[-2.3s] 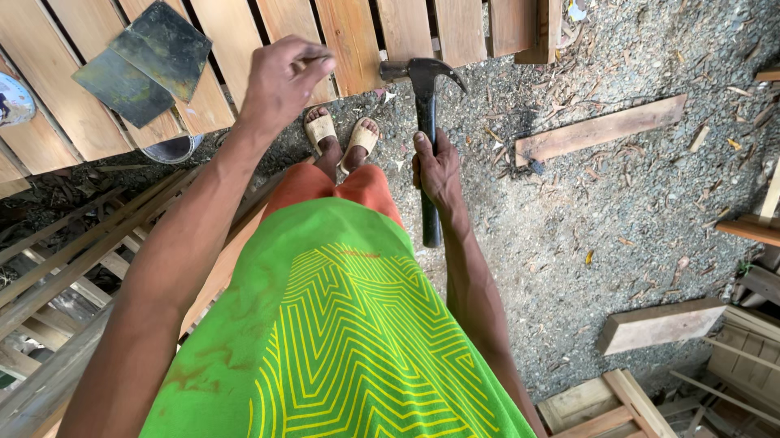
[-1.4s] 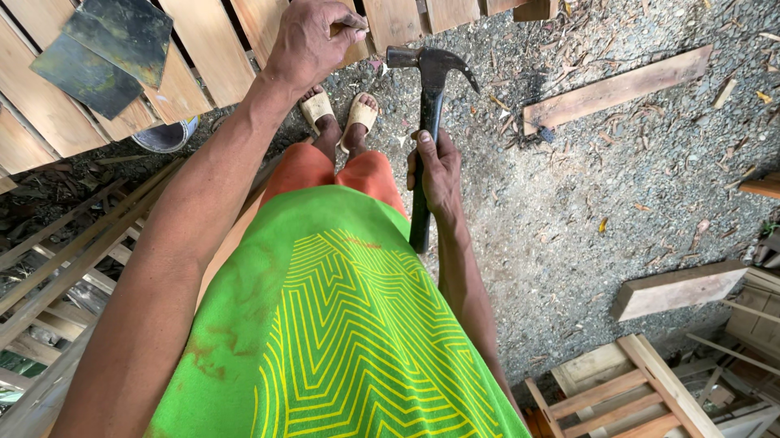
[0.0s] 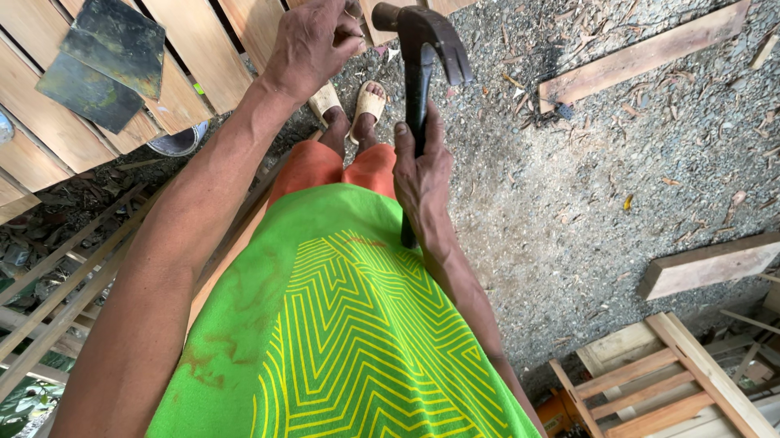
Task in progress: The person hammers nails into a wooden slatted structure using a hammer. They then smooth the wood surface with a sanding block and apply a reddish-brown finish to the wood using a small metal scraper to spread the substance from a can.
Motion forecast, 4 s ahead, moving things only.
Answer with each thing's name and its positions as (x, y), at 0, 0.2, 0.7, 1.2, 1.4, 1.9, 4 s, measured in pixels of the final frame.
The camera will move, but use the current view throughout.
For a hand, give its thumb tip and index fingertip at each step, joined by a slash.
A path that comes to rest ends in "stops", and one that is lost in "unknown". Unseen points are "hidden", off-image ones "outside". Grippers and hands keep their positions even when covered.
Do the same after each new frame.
black claw hammer: (417, 97) (412, 99) (420, 106) (428, 106) (431, 102) (426, 105) (418, 118)
left hand: (359, 42)/(354, 13) (362, 46)/(353, 11) (339, 82)/(357, 17) (336, 66)/(365, 31) (337, 68)/(373, 25) (342, 64)/(375, 25) (346, 71)/(374, 21)
right hand: (402, 129)/(424, 101) (400, 126)/(419, 98) (410, 131)/(430, 107) (414, 138)/(440, 110) (417, 142)/(443, 114) (415, 145)/(442, 111) (400, 144)/(416, 117)

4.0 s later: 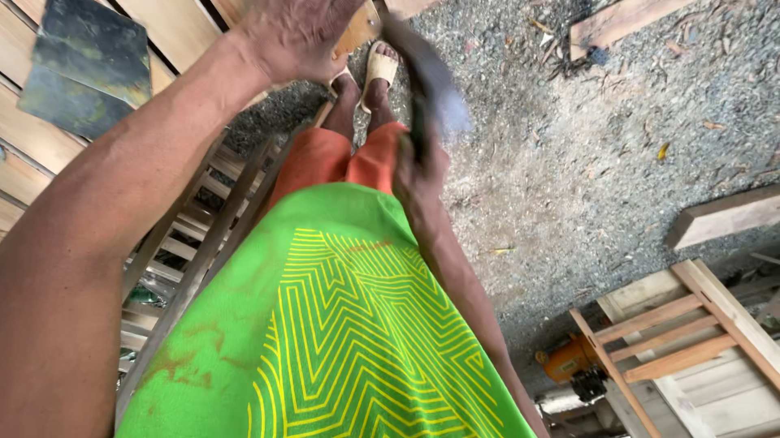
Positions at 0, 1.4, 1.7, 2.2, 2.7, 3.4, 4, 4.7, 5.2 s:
black claw hammer: (424, 109) (455, 102) (482, 10) outside outside outside outside outside outside
dark stained metal scraper: (96, 49) (96, 49) (96, 49) (96, 49) (96, 49) (96, 49) (96, 49) (96, 49) (175, 113)
left hand: (341, 56)/outside (381, 114)/(369, 32) (400, 121)/(377, 59) (369, 132)/(342, 71) (334, 53)/outside (324, 25)/outside (361, 53)/outside (349, 168)/(325, 130) (192, 180)/(139, 162)
right hand: (404, 140)/(422, 108) (435, 130)/(449, 125) (470, 39)/(492, 14) outside outside outside outside (211, 64)/(213, 70) (184, 121)/(152, 65)

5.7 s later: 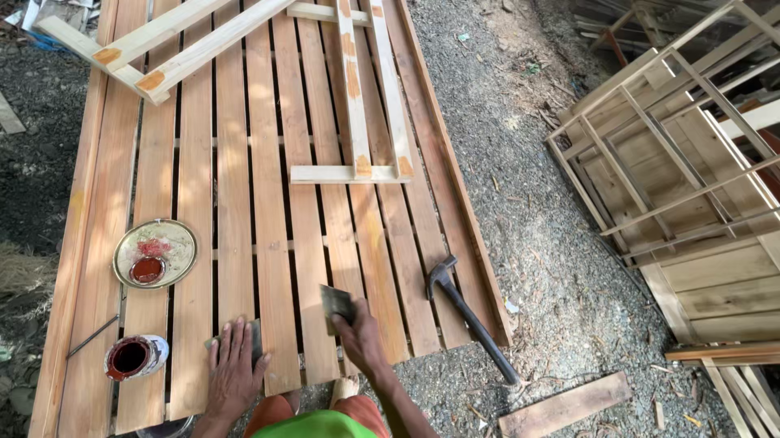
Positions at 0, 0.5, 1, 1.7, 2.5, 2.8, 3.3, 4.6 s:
dark stained metal scraper: (338, 307) (402, 350) (390, 339) (389, 317) (379, 314) (371, 296) (373, 292) (380, 282)
left hand: (266, 350)/(245, 320) (323, 306)/(294, 280) (320, 285)/(285, 266) stops
right hand: (337, 316)/(345, 312) (410, 349)/(411, 338) (373, 354)/(373, 328) (376, 331)/(373, 309) (368, 326)/(365, 297) (361, 301)/(357, 280) (363, 295)/(357, 276) (378, 285)/(361, 278)

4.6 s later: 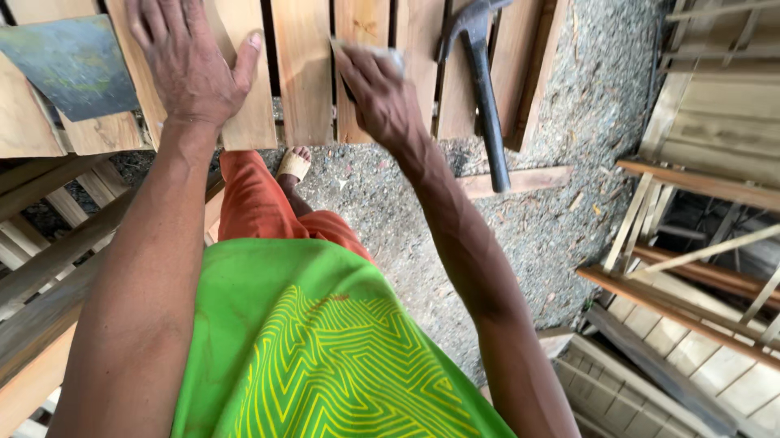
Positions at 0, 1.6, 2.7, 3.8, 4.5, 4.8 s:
dark stained metal scraper: (370, 63) outside (440, 283) (414, 228) (394, 152) (387, 152)
left hand: (259, 41)/outside (254, 60)/outside (406, 67)/outside (351, 214)/(336, 196) (334, 166)/(340, 137) (350, 158)/(351, 122)
right hand: (365, 75)/(339, 54) outside (447, 277)/(439, 273) (419, 220)/(422, 220) (395, 157)/(399, 136) (394, 156)/(394, 139)

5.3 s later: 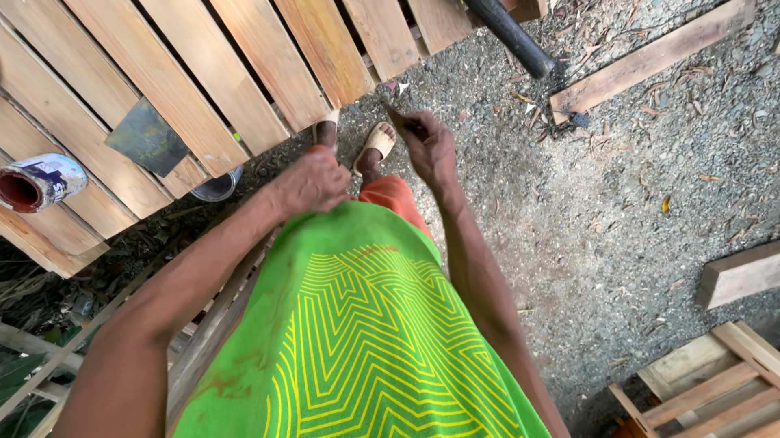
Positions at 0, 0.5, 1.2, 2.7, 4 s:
dark stained metal scraper: (405, 123) (409, 85) hidden (433, 89) (231, 168)
gray-green stained metal scraper: (146, 137) (146, 137) (146, 137) (146, 137) (149, 181)
left hand: (347, 198)/(346, 177) (347, 182)/(354, 158) (394, 64)/(405, 36) (262, 231)/(258, 250) (171, 178)/(98, 181)
right hand: (400, 130)/(400, 122) (406, 100)/(419, 77) (395, 130)/(397, 110) (420, 114)/(420, 85) (237, 177)/(236, 158)

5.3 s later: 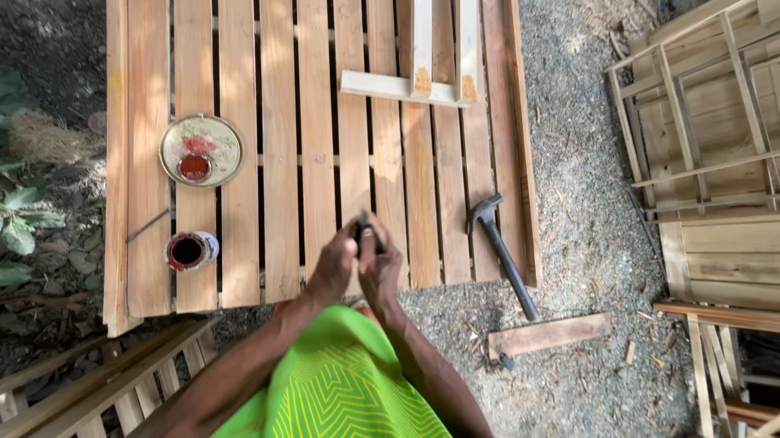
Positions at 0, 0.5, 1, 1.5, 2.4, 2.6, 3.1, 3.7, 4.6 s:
dark stained metal scraper: (367, 234) (374, 244) (361, 256) (379, 238) (356, 292) (353, 299) (369, 302) (386, 296) (401, 319)
gray-green stained metal scraper: (356, 232) (365, 244) (355, 259) (364, 268) (349, 293) (344, 295) (362, 299) (370, 304) (380, 297)
left hand: (354, 241)/(359, 222) (358, 246)/(360, 218) (352, 245)/(357, 225) (385, 274)/(364, 238) (346, 294)/(350, 275) (346, 295)/(351, 284) (364, 306)/(369, 289) (379, 313)/(375, 291) (374, 307)/(391, 287)
right hand: (369, 240)/(360, 229) (380, 248)/(375, 233) (371, 255)/(367, 244) (382, 256)/(384, 231) (365, 290)/(360, 274) (364, 294)/(359, 276) (381, 298)/(379, 279) (395, 295)/(393, 278) (415, 306)/(410, 303)

